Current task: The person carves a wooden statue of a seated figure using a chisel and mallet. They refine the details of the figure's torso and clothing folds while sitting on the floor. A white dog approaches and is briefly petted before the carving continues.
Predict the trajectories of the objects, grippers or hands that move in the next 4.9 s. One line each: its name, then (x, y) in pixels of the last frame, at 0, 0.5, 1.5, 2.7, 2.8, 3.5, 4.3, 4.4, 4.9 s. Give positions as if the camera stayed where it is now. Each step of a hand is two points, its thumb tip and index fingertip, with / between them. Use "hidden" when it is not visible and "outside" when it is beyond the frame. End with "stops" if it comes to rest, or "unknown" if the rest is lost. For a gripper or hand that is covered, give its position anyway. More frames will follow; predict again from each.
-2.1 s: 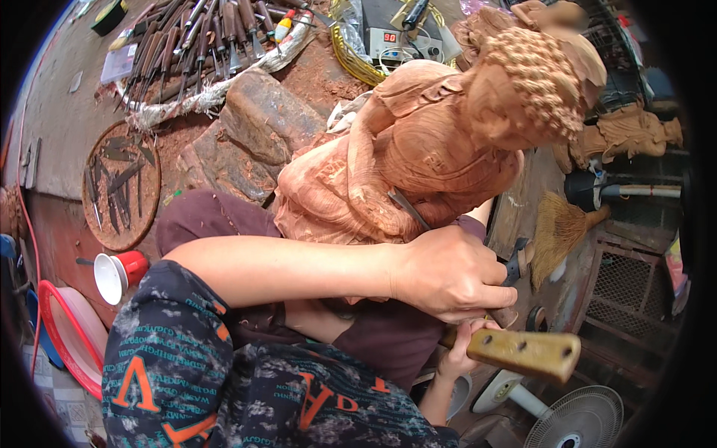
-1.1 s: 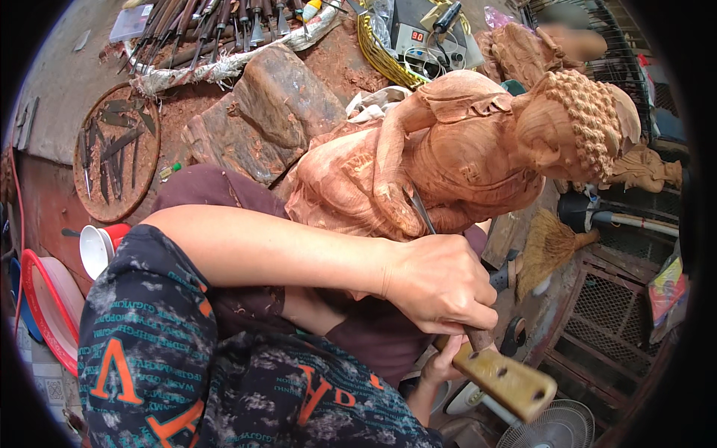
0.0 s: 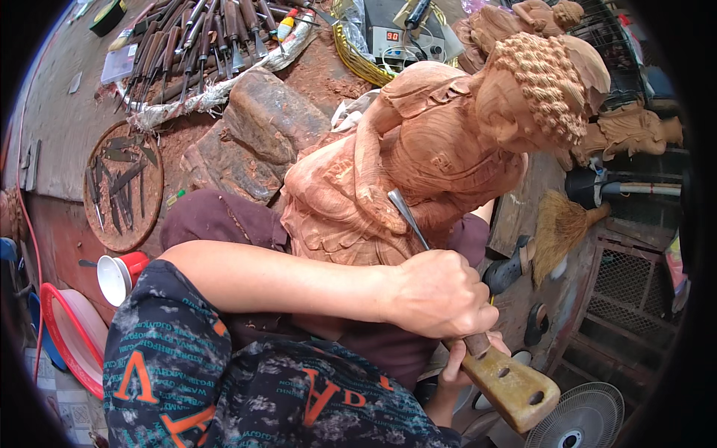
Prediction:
wood-handled steel chisel: (437, 262) (429, 253) (414, 252) (411, 256) (410, 256) (410, 250) (406, 239) stops
yellowish wooden mallet: (504, 381) (498, 384) (470, 378) (481, 372) (479, 379) (467, 386) (449, 362) (462, 380) (445, 375)
left hand: (466, 323)/(463, 310) (461, 317)/(455, 304) (435, 312)/(434, 299) (442, 321)/(433, 307) (439, 319)/(432, 305) (449, 315)/(426, 301) (430, 311)/(427, 290) (431, 309)/(426, 286) (445, 310)/(418, 292)
right hand: (457, 343)/(489, 339) (447, 337)/(475, 333) (443, 324)/(461, 329) (444, 330)/(468, 329) stops

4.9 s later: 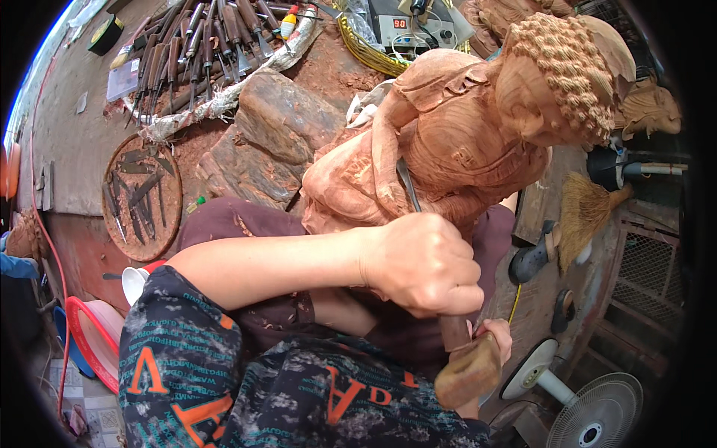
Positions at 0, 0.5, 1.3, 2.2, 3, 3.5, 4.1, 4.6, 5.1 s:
wood-handled steel chisel: (426, 235) (426, 249) (417, 249) (460, 248) (440, 251) (439, 247) (436, 242) (441, 262) (441, 253)
yellowish wooden mallet: (470, 370) (474, 393) (460, 385) (537, 336) (504, 380) (498, 381) (492, 366) (504, 359) (505, 376)
left hand: (470, 307)/(442, 290) (460, 321)/(441, 302) (454, 317)/(429, 302) (500, 315)/(529, 304) (475, 329)/(483, 303) (471, 325)/(481, 298) (455, 327)/(465, 299) (467, 341)/(485, 318) (469, 329)/(487, 302)
right hand: (470, 322)/(491, 328) (470, 327)/(493, 335) (466, 321)/(487, 328) (484, 322)/(510, 313) (468, 326)/(492, 325) (471, 322)/(492, 322) (471, 318)/(491, 320) (462, 321)/(489, 318) (468, 333)/(493, 325)

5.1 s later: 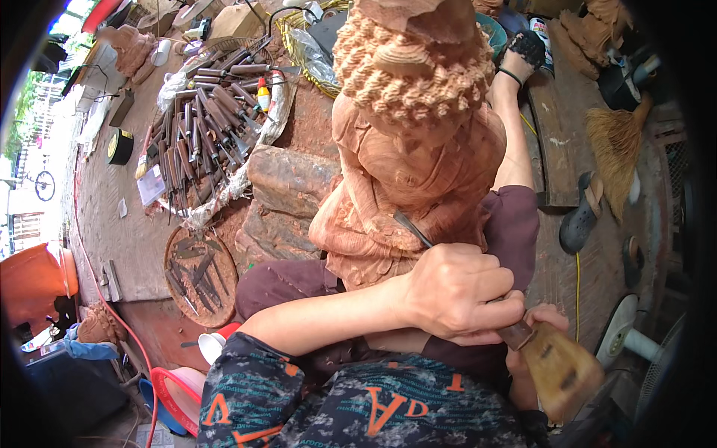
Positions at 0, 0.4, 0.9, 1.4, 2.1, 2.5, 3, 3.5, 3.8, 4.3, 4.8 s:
wood-handled steel chisel: (448, 263) (446, 250) (443, 252) (442, 251) (440, 248) (445, 256) (451, 256) (447, 249) (457, 266) (447, 261) (438, 258)
yellowish wooden mallet: (558, 367) (536, 338) (540, 344) (545, 350) (553, 350) (539, 356) (568, 354) (569, 348) (578, 319) (561, 361) (541, 373)
left hand: (497, 330)/(504, 300) (495, 319)/(500, 290) (491, 322)/(502, 288) (494, 322)/(501, 288) (491, 319)/(488, 292) (490, 331)/(490, 304) (498, 328)/(497, 301) (497, 322)/(488, 296) (507, 324)/(500, 307) (493, 324)/(492, 300) (481, 324)/(497, 294)
right hand: (513, 330)/(537, 316) (517, 319)/(536, 315) (518, 321)/(534, 313) (514, 323)/(534, 312) (514, 325)/(535, 312) (512, 320)/(537, 308) (521, 322)/(543, 309) (526, 313)/(538, 311) (505, 321)/(535, 302) (514, 326)/(536, 318) (512, 321)/(534, 317)

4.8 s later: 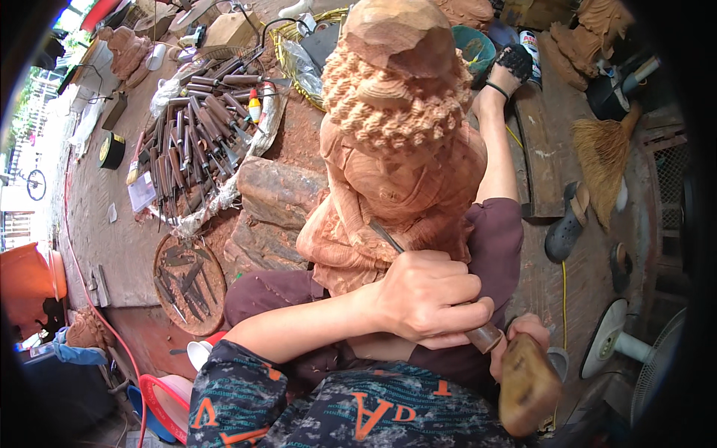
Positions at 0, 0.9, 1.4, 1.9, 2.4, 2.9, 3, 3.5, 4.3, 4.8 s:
wood-handled steel chisel: (421, 270) (429, 273) (431, 290) (431, 321) (338, 260) (433, 295) (465, 307) (509, 230) (504, 229) (497, 225)
yellowish wooden mallet: (527, 379) (518, 364) (518, 317) (494, 289) (495, 285) (507, 284) (507, 256) (512, 296) (595, 316) (592, 301)
left hand: (464, 333)/(479, 304) (477, 328)/(495, 296) (475, 338)/(483, 328) (462, 368)/(475, 359) (393, 250)/(379, 206) (495, 328)/(508, 294) (519, 349)/(534, 330) (581, 272)/(567, 266) (569, 253)/(549, 263) (567, 238)/(554, 246)
right hand: (496, 329)/(517, 324) (495, 325)/(515, 319) (483, 338)/(505, 316) (476, 326)/(497, 316) (477, 323)/(501, 306) (483, 319)/(506, 300) (484, 317)/(513, 290) (483, 320)/(503, 295) (537, 306)/(560, 295) (537, 299)/(561, 288)

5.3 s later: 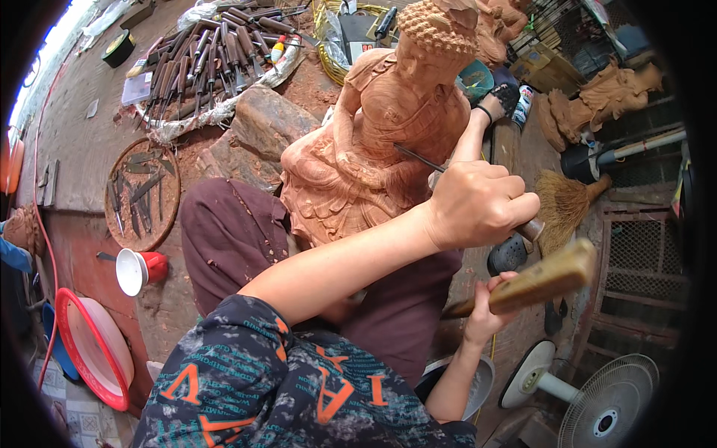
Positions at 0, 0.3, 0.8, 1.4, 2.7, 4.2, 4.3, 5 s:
wood-handled steel chisel: (462, 183) (459, 181) (454, 187) (446, 195) (456, 188) (453, 199) stops
yellowish wooden mallet: (529, 286) (532, 292) (527, 293) (527, 321) (534, 288) (540, 330) (538, 328) (536, 309)
left hand: (518, 208)/(506, 209) (514, 207)/(503, 209) (509, 220)/(500, 218) (496, 239)/(495, 232) (523, 234)/(508, 221) (507, 266)/(500, 246) (507, 264)/(500, 244) (505, 251)/(496, 236)
right hand: (480, 284)/(505, 275) (477, 283)/(504, 273) (471, 284)/(498, 277) (467, 291)/(495, 284) (477, 286)/(501, 273) (480, 297)/(514, 282) (477, 295)/(510, 282) (471, 285)/(504, 272)

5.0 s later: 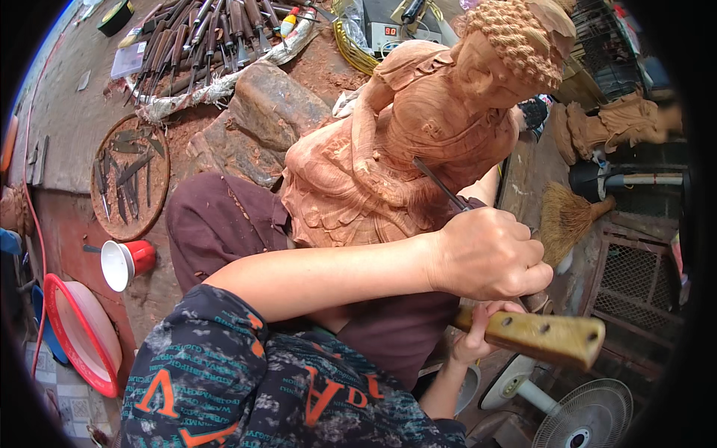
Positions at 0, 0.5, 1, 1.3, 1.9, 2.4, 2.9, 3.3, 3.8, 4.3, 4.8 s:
wood-handled steel chisel: (473, 220) (463, 224) (463, 219) (464, 219) (457, 219) (461, 241) (456, 232) (456, 227) (450, 223) (444, 223) (441, 220)
yellowish wooden mallet: (533, 335) (528, 346) (532, 334) (533, 342) (521, 358) (531, 359) (511, 369) (524, 361) (523, 358) (515, 368) (521, 358)
left hand: (519, 287)/(515, 272) (507, 296)/(502, 280) (508, 290)/(506, 274) (506, 286)/(504, 270) (495, 291)/(489, 276) (496, 320)/(490, 302) (490, 310)/(482, 292) (490, 305)/(481, 287) (485, 302)/(475, 285) (476, 306)/(465, 287) (475, 299)/(466, 278)
right hand: (473, 302)/(507, 293) (477, 308)/(497, 306) (478, 304)/(503, 301) (479, 305)/(504, 301) (472, 307)/(499, 303) (468, 320)/(505, 310) (470, 320)/(501, 317) (472, 317)/(497, 313) (473, 316)/(498, 313) (471, 312)/(491, 316) (470, 315)/(498, 312)

